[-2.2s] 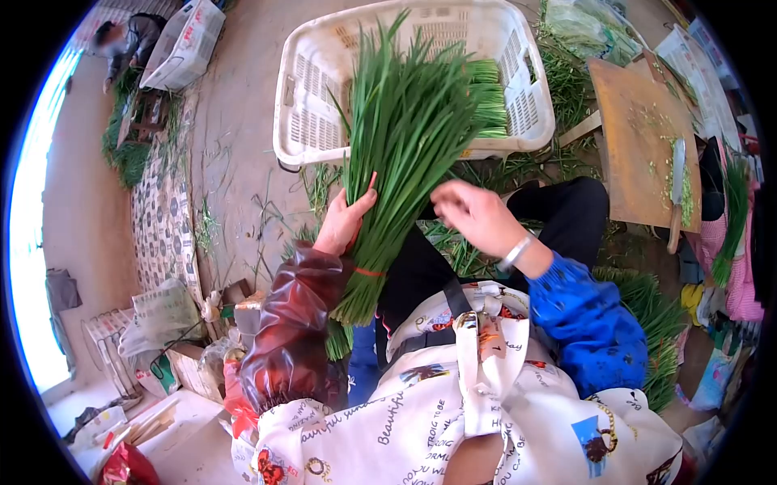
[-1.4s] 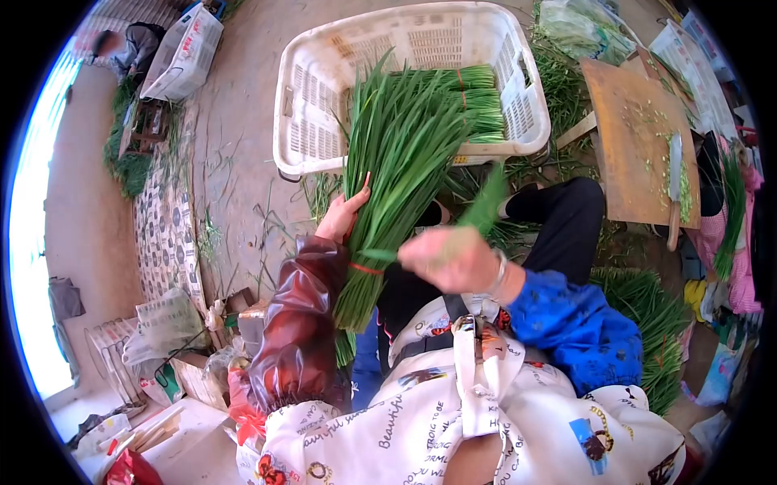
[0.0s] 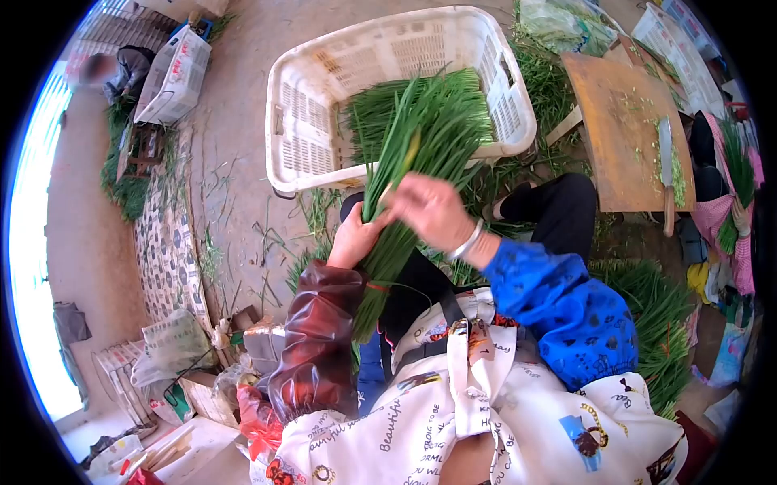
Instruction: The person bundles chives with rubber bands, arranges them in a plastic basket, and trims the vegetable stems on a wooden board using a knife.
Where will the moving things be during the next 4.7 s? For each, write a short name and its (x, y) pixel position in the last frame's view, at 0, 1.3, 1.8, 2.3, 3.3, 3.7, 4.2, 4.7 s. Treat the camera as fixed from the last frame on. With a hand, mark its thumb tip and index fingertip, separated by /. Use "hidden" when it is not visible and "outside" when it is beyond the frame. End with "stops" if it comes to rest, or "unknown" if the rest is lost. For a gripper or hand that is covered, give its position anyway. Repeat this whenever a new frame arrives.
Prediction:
chive bundle with red tie: (407, 188) (370, 211) (380, 209) (460, 228) (374, 197) (373, 204) (385, 212) (390, 208)
left hand: (387, 217)/(374, 207) (344, 231)/(343, 209) (352, 227)/(352, 208) (428, 342)/(410, 268) (354, 238)/(356, 227) (342, 233)/(348, 224) (353, 239)/(364, 231) (370, 239)/(375, 231)
right hand: (391, 200)/(394, 205) (393, 275)/(383, 230) (407, 243)/(400, 218) (437, 229)/(410, 233) (394, 271)/(378, 235) (387, 274)/(371, 226) (474, 157)/(489, 143) (393, 201)/(401, 198)

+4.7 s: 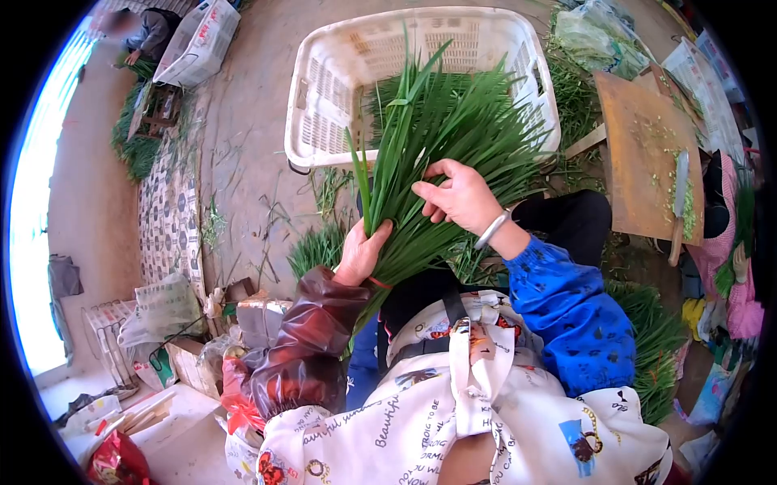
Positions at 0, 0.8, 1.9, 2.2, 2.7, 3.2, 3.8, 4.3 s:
chive bundle with red tie: (410, 194) (409, 189) (404, 175) (401, 170) (395, 193) (389, 193) (394, 189) (405, 203)
left hand: (386, 222)/(392, 215) (382, 225)/(379, 204) (383, 211)/(385, 199) (378, 207)/(384, 198) (369, 199)/(375, 189) (362, 194)/(374, 193) (369, 208)/(376, 197) (325, 252)/(349, 256)
right hand: (418, 186)/(425, 185) (456, 260)/(439, 239) (392, 210)/(399, 195) (383, 210)/(395, 192) (364, 296)/(359, 289) (425, 252)/(434, 249) (473, 258)/(460, 244) (395, 262)/(363, 244)

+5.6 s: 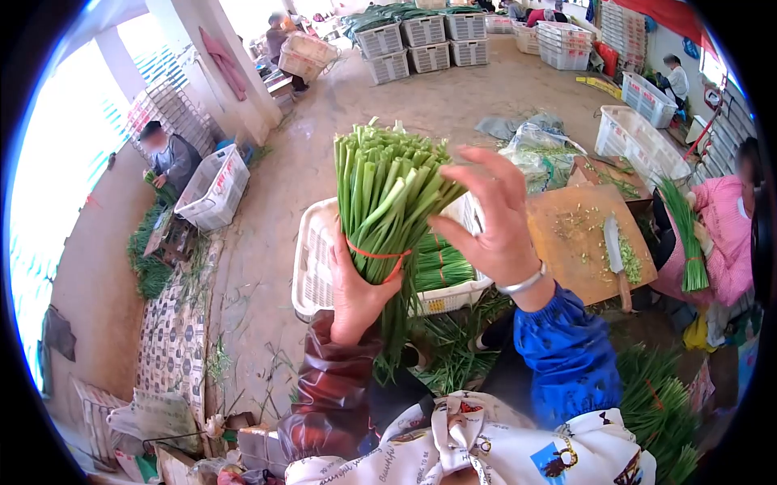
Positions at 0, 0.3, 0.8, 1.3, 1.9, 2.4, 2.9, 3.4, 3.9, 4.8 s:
chive bundle with red tie: (386, 236) (341, 216) (358, 216) (400, 227) (422, 233) (422, 235) (419, 239) (414, 244) (415, 245) (404, 245)
left hand: (399, 270)/(335, 218) (353, 247)/(296, 202) (361, 225)/(353, 191) (396, 230)/(406, 207) (423, 235)/(429, 216) (452, 226)/(448, 216) (447, 234)/(443, 224) (440, 241)/(440, 228) (406, 250)/(405, 238) (299, 260)/(292, 241)
right hand: (453, 205)/(472, 158) (540, 148)/(531, 144) (449, 252)/(445, 236) (438, 245)/(434, 234) (434, 249)/(434, 247) (430, 248)/(432, 243) (447, 249)/(445, 239) (444, 233)/(442, 226) (452, 230)/(452, 224) (430, 238)/(428, 237)

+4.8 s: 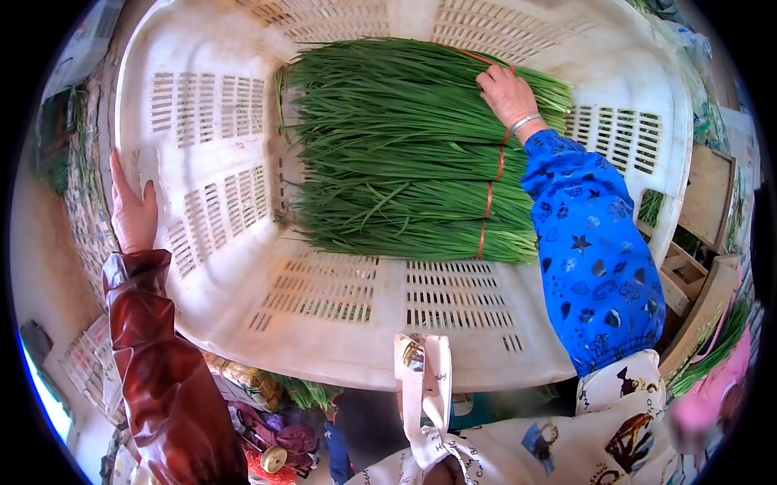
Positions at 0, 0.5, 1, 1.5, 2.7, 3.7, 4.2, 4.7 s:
left hand: (144, 182)/(113, 150) (143, 181)/(112, 150) (142, 179)/(112, 149) (142, 181)/(114, 149) (141, 181)/(114, 150) (141, 180)/(114, 149) (144, 178)/(114, 149) (174, 177)/(132, 149)
right hand: (486, 89)/(483, 83) (492, 98)/(495, 93) (532, 110)/(534, 103) (531, 94)/(532, 88) (534, 91)/(529, 85) (531, 93)/(521, 86) (584, 141)/(583, 134) unknown

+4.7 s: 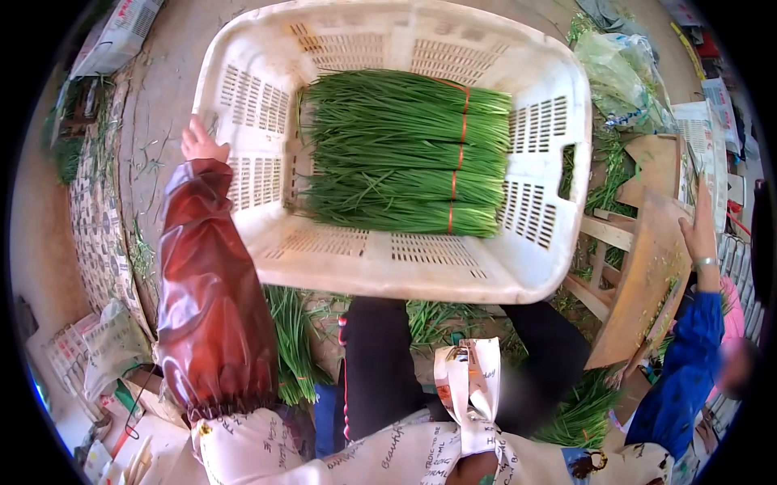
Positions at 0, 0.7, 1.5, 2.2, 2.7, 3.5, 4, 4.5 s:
chive bundle with red tie: hidden hidden outside outside outside (700, 435) (694, 419) (675, 372)
left hand: (223, 143)/(198, 112) (223, 218)/(188, 193) (540, 465)/(546, 457) (587, 413)/(585, 408) (588, 470)/(602, 442) (692, 385)/(734, 361) (678, 362)/(717, 342) (631, 315)/(675, 297)
right hand: (689, 197)/(694, 188) (576, 349)/(569, 333) (537, 462)/(530, 468) (544, 480)/outside outside (637, 383)/(646, 370) (639, 357)/(659, 335) (629, 357)/(639, 357)

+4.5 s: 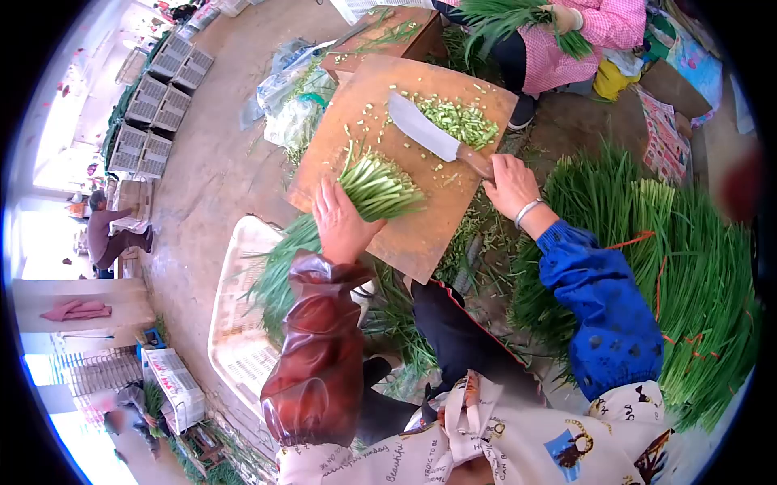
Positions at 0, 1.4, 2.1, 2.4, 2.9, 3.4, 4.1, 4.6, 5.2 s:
chive bundle with red tie: (330, 224) (329, 216) (332, 224) (330, 224) (342, 208) (349, 200) (207, 367) (218, 449) outside
wooden-handled knife: (446, 144) (416, 191) (394, 160) (413, 185) (425, 147) (392, 162) (437, 143) stops
left hand: (377, 220)/(337, 174) (388, 196)/(366, 167) (389, 190)/(369, 166) (386, 191)/(370, 167) (387, 194)/(366, 167) (387, 196)/(366, 167) (322, 332)/(283, 282) (255, 422)/(269, 392) (292, 476)/(287, 453)
right hand: (488, 182)/(495, 162) (459, 243)/(461, 230) (419, 194)/(419, 176) (441, 228)/(442, 211) (447, 186)/(451, 170) (425, 190)/(424, 180) (340, 291)/(338, 306) (253, 418)/(265, 425) (306, 455)/(305, 452)

